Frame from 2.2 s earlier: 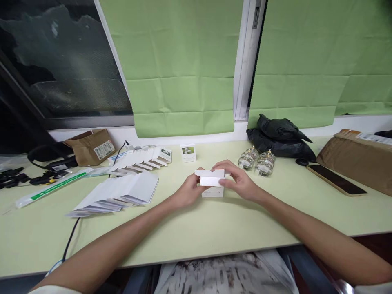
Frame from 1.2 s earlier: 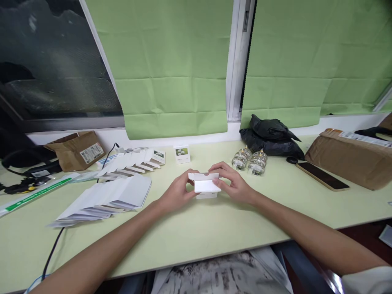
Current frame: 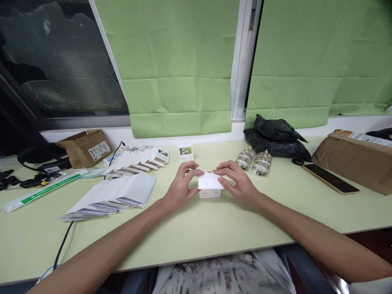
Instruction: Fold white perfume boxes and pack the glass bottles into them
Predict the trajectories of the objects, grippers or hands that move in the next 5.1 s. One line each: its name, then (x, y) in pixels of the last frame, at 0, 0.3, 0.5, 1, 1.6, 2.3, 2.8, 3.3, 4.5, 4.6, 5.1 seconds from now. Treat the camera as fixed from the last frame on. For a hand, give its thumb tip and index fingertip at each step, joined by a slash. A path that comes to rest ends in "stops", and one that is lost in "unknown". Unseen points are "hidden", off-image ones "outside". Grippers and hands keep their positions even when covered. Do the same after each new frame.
left hand: (200, 183)/(204, 175) (201, 182)/(196, 170) (201, 182)/(193, 173) (201, 180)/(193, 171) (201, 183)/(204, 175) (200, 182)/(203, 175) (200, 176)/(199, 165) (214, 198)/(214, 173) (214, 199)/(214, 179) stops
right hand: (221, 179)/(214, 174) (222, 178)/(213, 174) (222, 178)/(214, 175) (222, 177)/(213, 174) (222, 177)/(213, 174) (229, 173)/(224, 169) (224, 175)/(217, 168) (224, 175)/(216, 174) (218, 186)/(214, 182) (218, 186)/(214, 182) (215, 188)/(218, 178)

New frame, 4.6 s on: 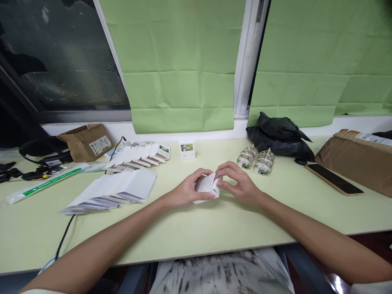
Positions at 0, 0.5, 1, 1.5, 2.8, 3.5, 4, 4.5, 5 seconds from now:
white perfume box with flower picture: (207, 186) (209, 186) (209, 186) (213, 180) (212, 179) (211, 160) (203, 150) (207, 148) (210, 144)
white perfume box with flower picture: (187, 149) (187, 149) (187, 149) (187, 149) (187, 149) (187, 149) (189, 149) (193, 148) (198, 143)
left hand: (215, 197)/(215, 176) (213, 198)/(216, 176) (208, 183)/(216, 170) (205, 178)/(206, 170) (186, 161)/(184, 151) (184, 164)/(177, 152) (186, 156)/(181, 147) (191, 153)/(187, 148) (193, 152)/(191, 143)
right hand: (219, 184)/(215, 180) (217, 185)/(219, 176) (217, 186)/(212, 170) (220, 176)/(216, 166) (216, 182)/(220, 177) (214, 163)/(216, 158) (207, 151)/(208, 147) (210, 150)/(213, 145) (211, 151)/(216, 143)

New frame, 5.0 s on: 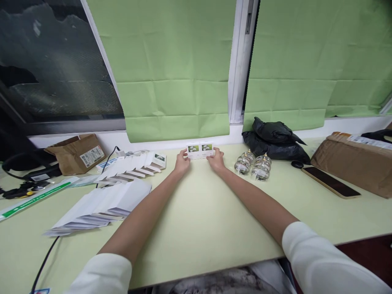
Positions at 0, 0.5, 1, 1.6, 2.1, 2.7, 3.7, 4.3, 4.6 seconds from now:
left hand: (190, 159)/(187, 150) (190, 159)/(187, 148) (191, 158)/(187, 147) (191, 157)/(187, 147) (192, 159)/(188, 149) (195, 189)/(196, 183) (182, 180)/(184, 173) (159, 178)/(162, 168) (161, 179)/(168, 172)
right hand: (208, 157)/(212, 149) (210, 158)/(212, 146) (210, 158)/(213, 146) (211, 157)/(213, 145) (211, 156)/(215, 146) (213, 181)/(208, 174) (213, 186)/(208, 185) stops

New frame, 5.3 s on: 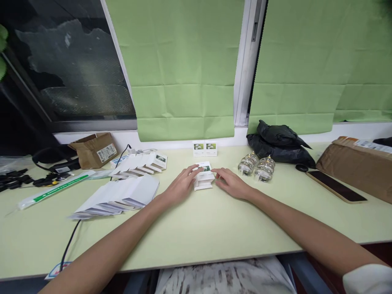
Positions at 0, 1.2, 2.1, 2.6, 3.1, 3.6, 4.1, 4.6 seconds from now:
left hand: (193, 179)/(204, 169) (198, 185)/(205, 175) (197, 188)/(207, 176) (203, 188)/(206, 176) (202, 184)/(206, 178) (201, 181)/(206, 177) (201, 178)/(198, 169) (200, 175)/(197, 163)
right hand: (217, 182)/(211, 171) (215, 184)/(210, 175) (217, 183)/(213, 175) (214, 185)/(212, 185) (214, 184)/(211, 185) (213, 180)/(211, 179) (213, 179)/(211, 170) (215, 176)/(215, 164)

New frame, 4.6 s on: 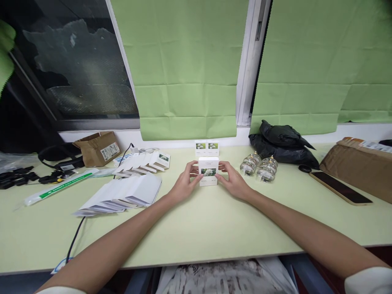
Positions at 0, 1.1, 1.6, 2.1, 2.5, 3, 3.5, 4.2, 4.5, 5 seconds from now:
white perfume box with white rose picture: (208, 172) (209, 174) (207, 175) (209, 177) (210, 177) (212, 181) (215, 188) (213, 179) (213, 175) (214, 176)
left hand: (202, 175)/(199, 163) (201, 173)/(198, 167) (197, 170)/(200, 166) (198, 175)/(204, 164) (198, 170)/(202, 168) (200, 175)/(205, 174) (203, 180)/(207, 179) (202, 172)/(202, 172) (201, 173)/(205, 171) (209, 177)/(210, 174)
right hand: (218, 175)/(217, 164) (219, 174)/(216, 163) (223, 169)/(216, 165) (215, 177)/(213, 178) (221, 169)/(217, 168) (222, 171)/(218, 169) (224, 175)/(216, 174) (225, 164)/(219, 167) (222, 171)/(217, 171) (227, 167)/(218, 174)

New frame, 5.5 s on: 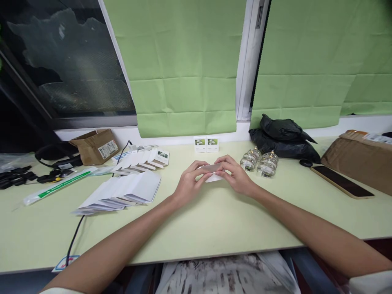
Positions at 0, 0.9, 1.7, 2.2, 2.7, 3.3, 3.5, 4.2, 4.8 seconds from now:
white perfume box with white rose picture: (212, 172) (211, 175) (210, 175) (211, 175) (210, 174) (205, 169) (197, 166) (211, 168) (221, 159)
left hand: (210, 175)/(214, 176) (206, 171)/(209, 174) (202, 170)/(202, 166) (202, 170)/(204, 168) (201, 173)/(201, 159) (203, 176)/(199, 168) (197, 171)/(192, 164) (205, 174)/(204, 166) (203, 176)/(204, 169)
right hand: (218, 172)/(218, 177) (220, 169)/(217, 172) (219, 169)/(216, 168) (218, 170)/(216, 173) (220, 168)/(215, 164) (230, 160)/(226, 157) (224, 166)/(221, 162) (215, 173)/(216, 170) (227, 166)/(218, 161)

